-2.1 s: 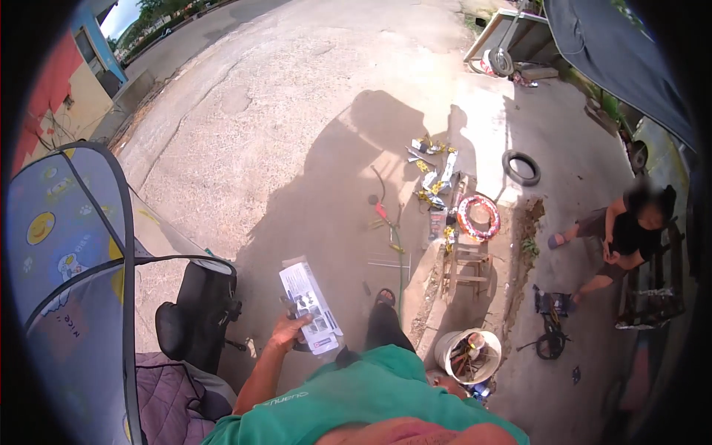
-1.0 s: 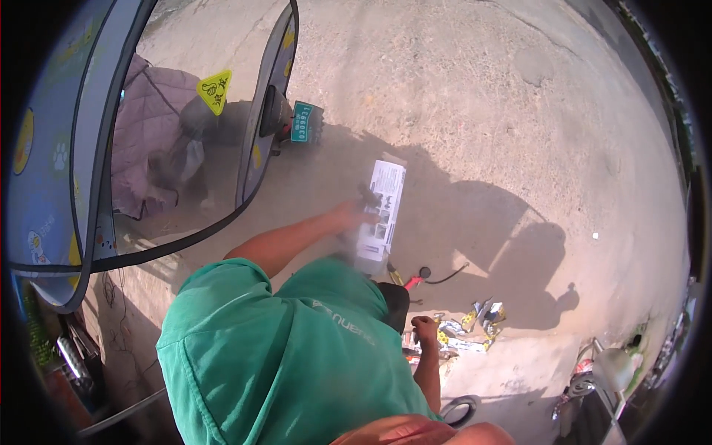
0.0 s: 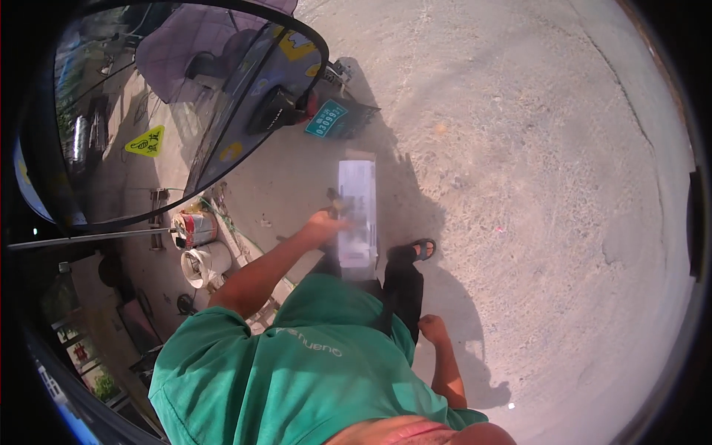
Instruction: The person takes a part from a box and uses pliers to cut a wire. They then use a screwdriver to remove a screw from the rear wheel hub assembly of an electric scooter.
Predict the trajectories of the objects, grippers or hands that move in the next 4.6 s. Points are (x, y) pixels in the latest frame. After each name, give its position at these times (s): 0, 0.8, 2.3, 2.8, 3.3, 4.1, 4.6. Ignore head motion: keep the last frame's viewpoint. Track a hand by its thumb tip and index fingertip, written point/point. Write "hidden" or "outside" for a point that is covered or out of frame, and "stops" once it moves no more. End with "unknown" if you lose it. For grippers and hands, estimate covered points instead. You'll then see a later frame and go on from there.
white cardboard box of tire plugs: (357, 214) (390, 154) (401, 152) stops
dark gray rubber mud flap: (356, 120) (356, 120) (348, 134) (345, 129) (338, 122) (341, 120) (334, 120)
black T-handle tool: (334, 198) hidden hidden (376, 162) stops
dirty yellow T-handle tool: (337, 209) hidden hidden (391, 146) stops
left hand: (350, 226)/(344, 223) (389, 169)/(384, 168) (356, 160)/(357, 164) (347, 159)/(346, 160) (330, 151)/(321, 148) (322, 132)/(316, 138) (311, 137)/(302, 137)
right hand: (419, 323)/(420, 324) (519, 220)/(520, 227) (370, 144)/(367, 144) (358, 133)/(359, 138) (347, 111)/(348, 121) (360, 128)/(355, 123) (337, 103)/(337, 101)

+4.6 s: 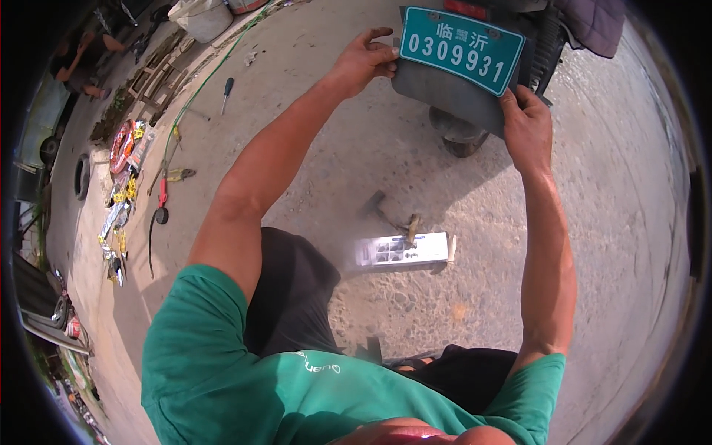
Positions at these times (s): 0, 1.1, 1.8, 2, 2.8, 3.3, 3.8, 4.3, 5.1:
yellow and green pliers: (179, 175) (179, 175) (179, 175) (179, 175) (179, 175) (179, 175) (184, 165) (268, 171) (439, 200)
dark gray rubber mud flap: (451, 95) (450, 92) (461, 103) (461, 109) stops
left hand: (398, 48)/(394, 36) (389, 27)/(398, 25) (339, 35)/(352, 46) (333, 103)/(334, 110) (248, 207)/(248, 209) (207, 176)/(197, 174) (197, 174)/(196, 173) (241, 181)/(248, 175) (449, 183)/(442, 197)
right hand: (502, 86)/(501, 92) (504, 88)/(502, 86) (523, 113)/(521, 104) (537, 123)/(532, 136) (427, 190)/(428, 186) (406, 203)/(408, 199) (396, 213)/(395, 209) (335, 202)/(339, 176) (423, 210)/(417, 190)

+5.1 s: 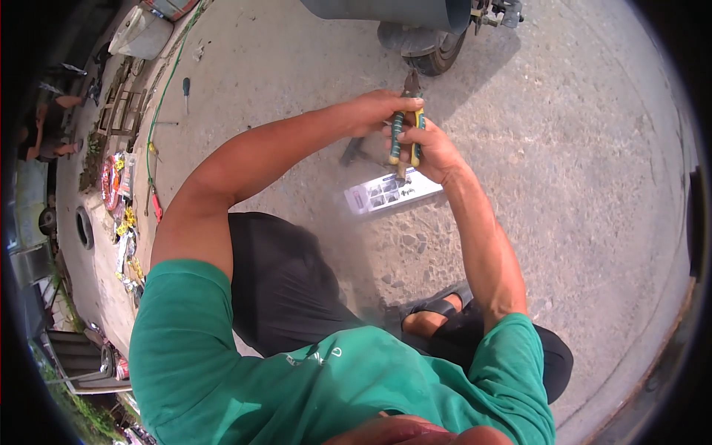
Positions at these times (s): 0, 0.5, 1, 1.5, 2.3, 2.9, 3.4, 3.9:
yellow and green pliers: (408, 120) (417, 108) (432, 102) (428, 108) (419, 105) stops
left hand: (422, 101)/(420, 120) (427, 89)/(426, 105) (437, 85)/(433, 101) (434, 88)/(428, 104) (424, 85)/(421, 98) stops
right hand: (400, 137)/(389, 119) (427, 118)/(405, 99) (438, 105)/(418, 98) (429, 111)/(416, 107) (428, 120)/(408, 97) (424, 117)/(409, 104) (427, 117)/(409, 110) (425, 119)/(403, 114)

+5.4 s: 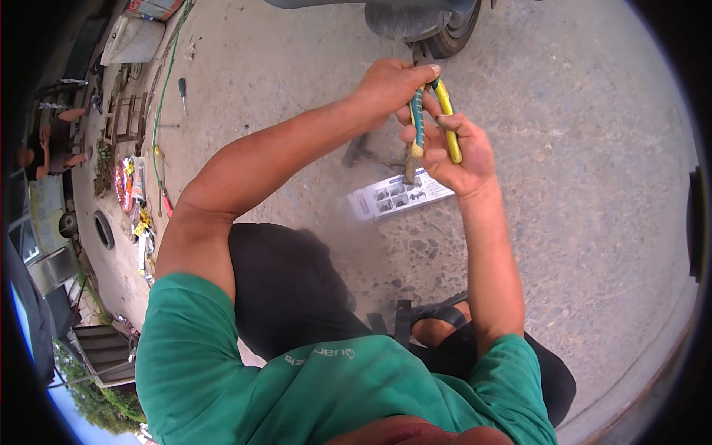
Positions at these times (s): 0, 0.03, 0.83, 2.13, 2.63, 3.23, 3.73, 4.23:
yellow and green pliers: (431, 105) (431, 105) (428, 102) (432, 96) (433, 95) (422, 122) (409, 97) (417, 95)
left hand: (437, 71)/(430, 90) (437, 71)/(430, 90) (424, 85)/(432, 101) (418, 79)/(417, 96) (390, 86)/(380, 98) (347, 148)/(343, 143) (369, 210)/(370, 180) (362, 204)/(365, 195)
right hand: (446, 116)/(413, 93) (445, 115)/(413, 94) (424, 135)/(420, 115) (429, 126)/(415, 111) (427, 127)/(423, 118) (424, 136)/(421, 138) (423, 133)/(426, 107) (401, 226)/(378, 188)

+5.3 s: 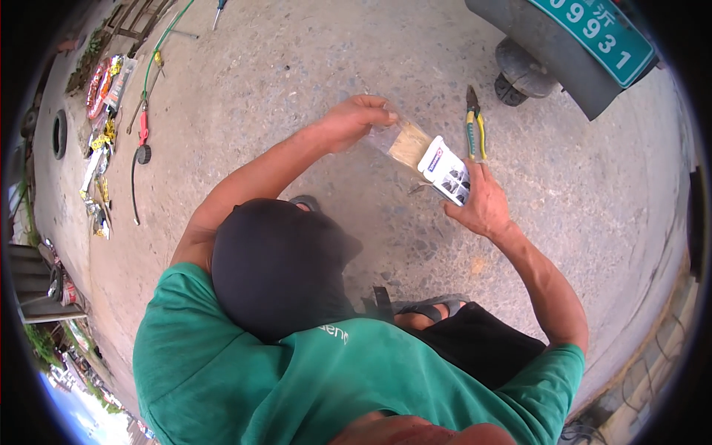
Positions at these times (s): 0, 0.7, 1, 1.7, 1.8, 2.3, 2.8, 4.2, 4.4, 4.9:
white cardboard box of tire plugs: (454, 178) (464, 180) (467, 179) (468, 180) (465, 181) (459, 192) (469, 202) (477, 229) (479, 227) (477, 221)
left hand: (393, 116)/(398, 120) (409, 133)/(410, 128) (409, 138)/(408, 130) (409, 140)/(407, 134) (411, 145)/(410, 140) (441, 159)/(440, 146) (441, 162)/(454, 143) (417, 163)/(430, 149) (411, 147)/(417, 131) (398, 149)/(409, 133)
right hand: (451, 204)/(467, 161) (460, 202)/(476, 161) (464, 199)/(479, 160) (463, 197)/(475, 149) (458, 199)/(470, 147) (445, 204)/(457, 155) (461, 215)/(457, 161) (466, 225)/(456, 190) (465, 219)/(453, 191) (463, 216)/(453, 175)

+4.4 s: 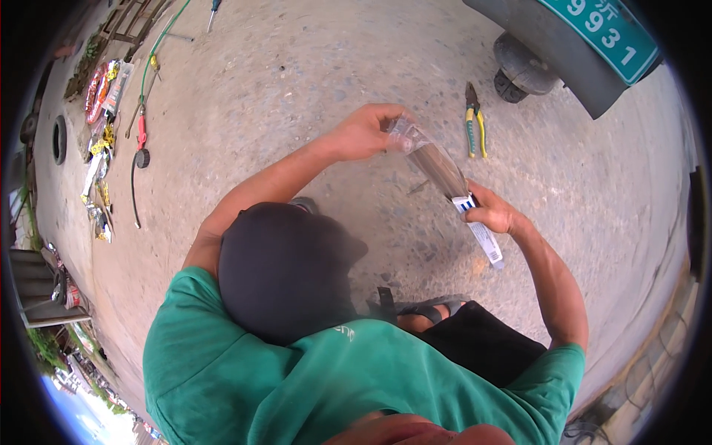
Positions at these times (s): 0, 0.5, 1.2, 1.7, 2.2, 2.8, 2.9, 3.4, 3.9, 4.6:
white cardboard box of tire plugs: (479, 229) (477, 223) (487, 228) (483, 220) (486, 216) (487, 220) (487, 220) (487, 219) (470, 209) (455, 222)
sheet of brown tire plug strips: hidden (419, 148) (412, 167) (423, 143) (406, 113) (401, 114) (400, 113) (396, 110) (393, 114) (392, 141)
left hand: (409, 147)/(415, 131) (395, 150)/(406, 133) (398, 159)/(409, 157) (402, 119)/(410, 120) (380, 86)/(388, 93) (383, 84)/(388, 90) (383, 82)/(386, 88) (376, 74)/(380, 83) (371, 80)/(375, 88) (383, 105)/(382, 113)
right hand: (465, 220)/(453, 191) (462, 218)/(452, 176) (450, 217)/(447, 183) (453, 207)/(451, 175) (457, 203)/(460, 164) (459, 207)/(458, 171) (459, 208)/(457, 174) (462, 211)/(456, 175) (447, 205)/(456, 171) (425, 176)/(434, 152)

